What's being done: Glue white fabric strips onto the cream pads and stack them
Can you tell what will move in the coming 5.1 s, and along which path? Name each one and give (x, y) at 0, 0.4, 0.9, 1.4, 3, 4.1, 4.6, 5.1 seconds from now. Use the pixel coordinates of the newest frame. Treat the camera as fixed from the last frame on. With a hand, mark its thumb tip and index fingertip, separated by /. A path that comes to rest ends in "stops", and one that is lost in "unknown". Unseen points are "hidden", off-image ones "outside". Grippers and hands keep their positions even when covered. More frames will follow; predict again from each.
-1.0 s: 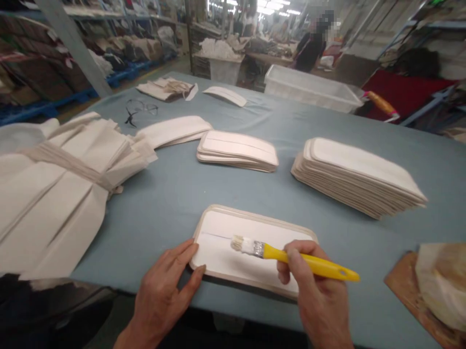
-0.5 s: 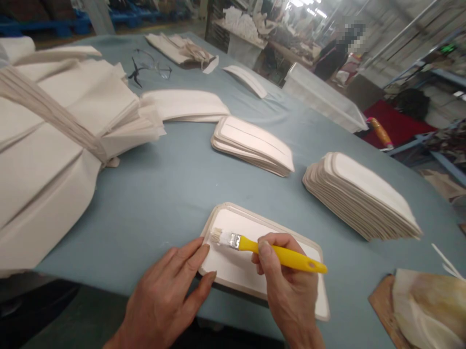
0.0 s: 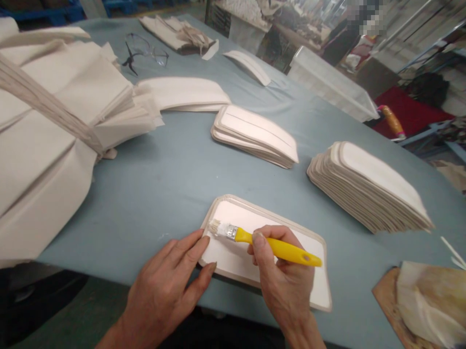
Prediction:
yellow-handled glue brush: (264, 243) (269, 247) (272, 242) (276, 245) (427, 316) (301, 260) (388, 298) (439, 322)
right hand: (256, 232)/(255, 241) (256, 232)/(256, 245) (261, 227)/(260, 240) (268, 232)/(265, 243) (407, 291)/(398, 305) (288, 256)/(286, 257) (374, 294)/(371, 294) (409, 305)/(400, 304)

